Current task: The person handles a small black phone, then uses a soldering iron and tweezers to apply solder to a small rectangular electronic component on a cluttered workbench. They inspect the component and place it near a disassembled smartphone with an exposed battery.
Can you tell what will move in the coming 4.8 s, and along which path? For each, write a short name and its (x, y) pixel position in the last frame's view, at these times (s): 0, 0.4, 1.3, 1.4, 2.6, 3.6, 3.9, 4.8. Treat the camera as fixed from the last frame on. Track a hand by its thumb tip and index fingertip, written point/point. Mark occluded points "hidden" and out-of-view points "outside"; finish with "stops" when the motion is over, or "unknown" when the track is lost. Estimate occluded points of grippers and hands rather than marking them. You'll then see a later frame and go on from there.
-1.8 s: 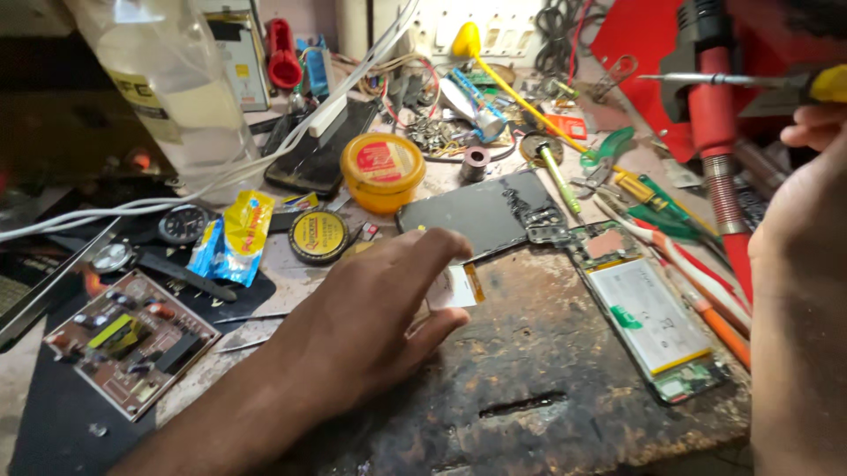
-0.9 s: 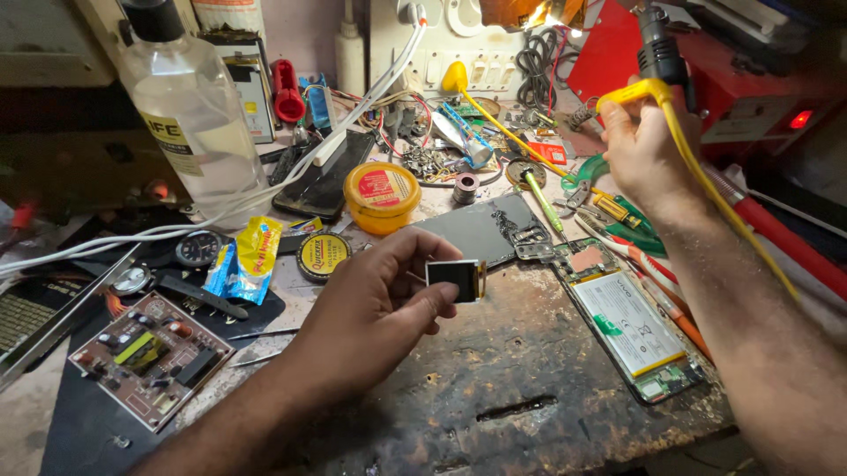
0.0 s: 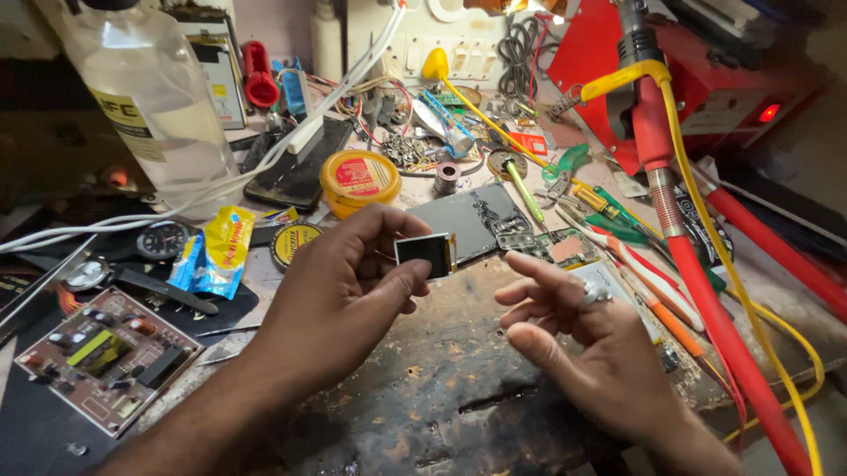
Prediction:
small LCD screen module: (425, 255) (425, 255) (440, 276) (456, 287) (467, 328) (488, 338) (490, 352) (484, 369)
left hand: (424, 270)/(425, 241) (421, 270)/(424, 239) (435, 289)/(441, 258) (445, 304)/(450, 263) (467, 300)/(463, 304) (482, 326)/(473, 317) (485, 333)/(480, 329) (479, 335)/(477, 343)
right hand: (513, 336)/(511, 260) (631, 304)/(517, 312) (551, 316)/(528, 297) (533, 322)/(525, 279) (543, 305)/(525, 322) (523, 336)/(508, 313) (517, 333)/(509, 321) (520, 341)/(502, 328)

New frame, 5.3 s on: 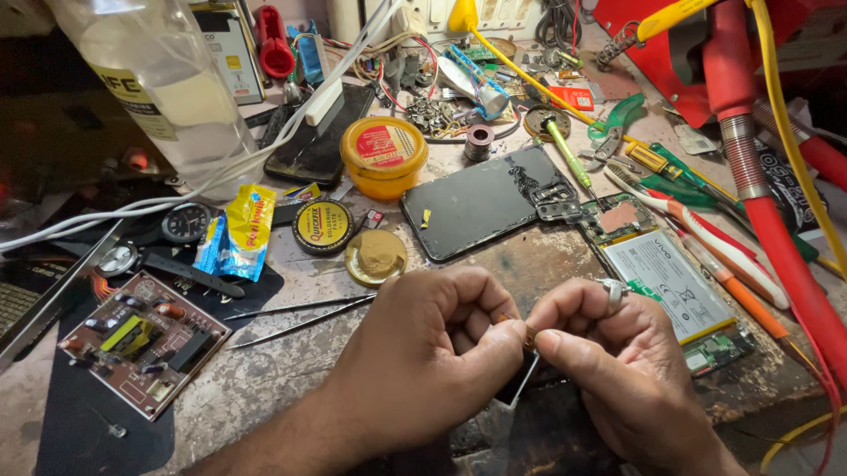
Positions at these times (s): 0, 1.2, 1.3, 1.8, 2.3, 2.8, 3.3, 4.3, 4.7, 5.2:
small LCD screen module: (517, 373) (521, 381) (520, 381) (514, 375) (512, 336) (507, 348) (500, 325) (528, 324) (521, 334) (517, 339)
left hand: (521, 335)/(507, 346) (523, 359)/(510, 359) (522, 358)/(506, 359) (517, 337)/(505, 349) (521, 324)/(510, 304) (513, 305)/(497, 321) (463, 235)/(436, 277) (514, 322)/(510, 297) (510, 322)/(498, 308) (506, 323)/(495, 312)
right hand: (551, 340)/(539, 329) (554, 348)/(541, 346) (556, 345)/(539, 345) (558, 344)/(537, 331) (542, 344)/(542, 307) (532, 356)/(527, 313) (532, 339)/(536, 310) (547, 325)/(550, 302) (535, 330)/(536, 307) (532, 336)/(529, 309)

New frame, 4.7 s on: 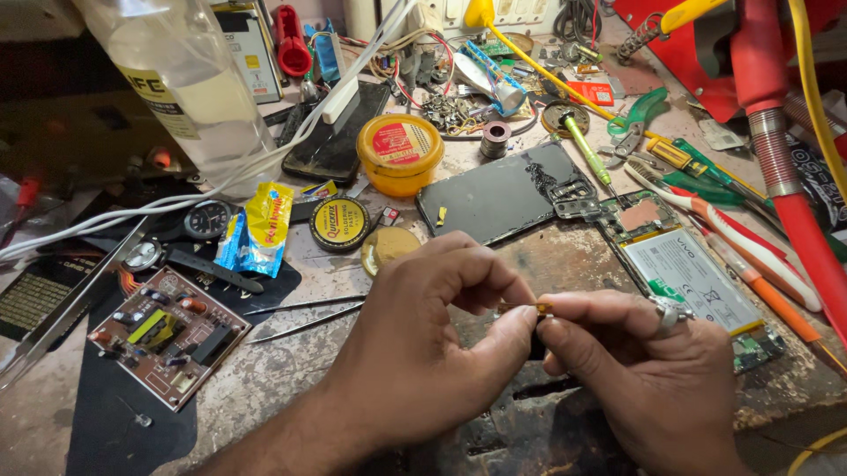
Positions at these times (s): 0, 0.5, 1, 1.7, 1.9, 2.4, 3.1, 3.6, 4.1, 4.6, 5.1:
small LCD screen module: (537, 332) (533, 337) (527, 346) (525, 352) (525, 351) (530, 346) (528, 346) (556, 268) (555, 282) (556, 289) (543, 304)
left hand: (527, 320)/(514, 305) (522, 321)/(512, 310) (515, 322)/(510, 317) (511, 322)/(497, 322) (511, 308)/(502, 318) (518, 309)/(515, 312) (512, 322)/(503, 323) (516, 269)/(505, 259) (531, 302)/(521, 245) (515, 288)/(527, 238) (534, 313)/(527, 244)
right hand: (551, 328)/(553, 305) (548, 335)/(546, 307) (545, 341)/(540, 317) (539, 349)/(536, 322) (542, 345)/(538, 319) (554, 339)/(551, 311) (544, 345)/(539, 320) (565, 311)/(577, 299) (589, 323)/(610, 266) (577, 323)/(583, 266) (556, 334)/(567, 270)

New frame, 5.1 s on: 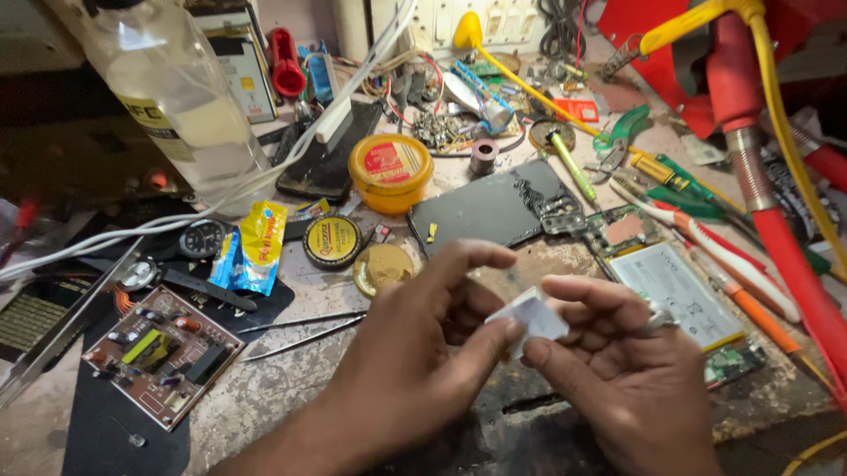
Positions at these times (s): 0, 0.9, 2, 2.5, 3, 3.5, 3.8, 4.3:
small LCD screen module: (527, 321) (485, 109) hidden hidden hidden hidden hidden hidden
black and yellow tin lid: (332, 239) hidden (324, 226) (379, 154) (418, 192) (432, 188) (434, 183) (421, 194)
round solder paste tin: (383, 270) (383, 270) (367, 254) (425, 189) (451, 191) (447, 186) (446, 178) (429, 191)
left hand: (517, 332)/(510, 264) (336, 175)/(332, 209) (328, 265)/(352, 192) (384, 181)/(396, 131) (435, 237)/(425, 161) (434, 228)/(431, 167) (439, 224)/(437, 148) (437, 223)/(410, 153)
right hand: (542, 349)/(551, 286) (493, 95)/(499, 91) (409, 276)/(382, 228) (448, 240)/(452, 148) (464, 243)/(464, 148) (444, 243)/(438, 148) (445, 237)/(440, 136) (435, 242)/(434, 161)

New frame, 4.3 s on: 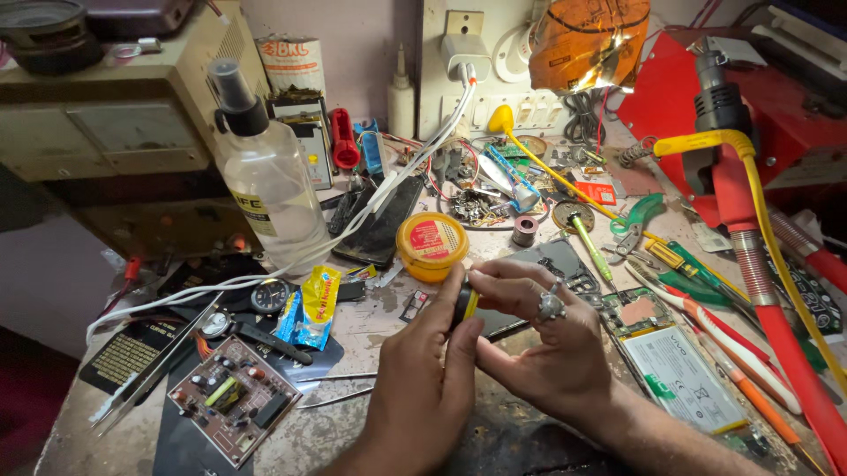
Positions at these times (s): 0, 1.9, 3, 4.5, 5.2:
metal tweezers: (340, 389) (340, 389) (340, 389) (361, 407) (363, 475)
opened smartphone with exposed battery: (678, 374) (678, 374) (694, 385) (683, 380) (683, 380)
left hand: (475, 326)/(455, 263) (367, 232)/(366, 217) (437, 316)/(413, 310) (317, 285)/(310, 270) (311, 341)/(291, 311)
right hand: (470, 337)/(475, 277) outside (659, 417)/(709, 344) (422, 415)/(412, 380) outside/(430, 452)

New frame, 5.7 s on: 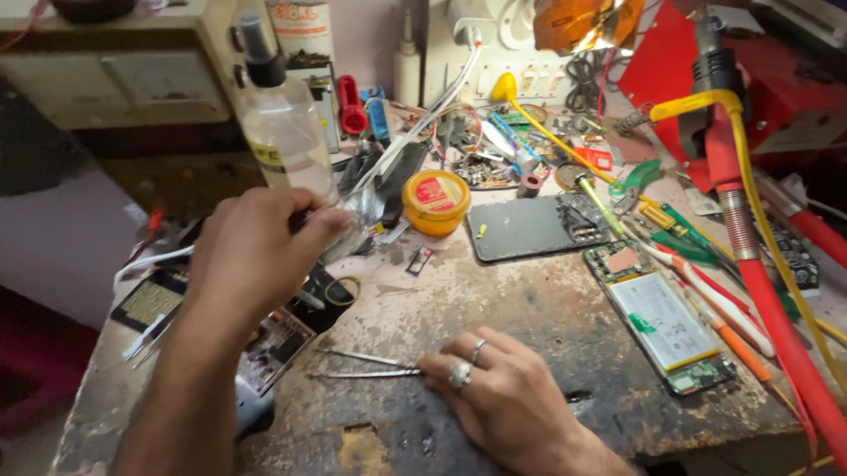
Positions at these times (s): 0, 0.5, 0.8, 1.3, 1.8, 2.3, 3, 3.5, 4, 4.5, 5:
metal tweezers: (377, 366) (393, 357) (352, 334) (352, 334) (352, 334) (352, 334) (440, 367) (426, 365) stops
yellow and blue foil wrapper: (352, 225) (335, 275) stops
opened smartphone with exposed battery: (658, 319) (658, 319) (658, 319) (658, 319) (658, 319) (658, 319) (658, 310) (595, 344) (495, 324) (501, 326) (510, 323)
left hand: (343, 223)/(324, 214) (347, 241)/(322, 224) (429, 239)/(410, 226) (506, 349)/(541, 310) (528, 366)/(521, 342) (509, 367)/(519, 339) (439, 402)/(438, 363) (441, 337)/(425, 309) (447, 373)/(439, 281) (454, 359)/(441, 296) (478, 361)/(461, 292)
right hand: (430, 384)/(426, 371) (461, 380)/(442, 362) (578, 349)/(530, 343) (647, 323)/(480, 356) (632, 353)/(509, 385) (631, 335)/(493, 379) (642, 355)/(701, 301) (609, 405)/(641, 334) (560, 286)/(561, 266) (602, 238)/(608, 244) (609, 231)/(618, 210)

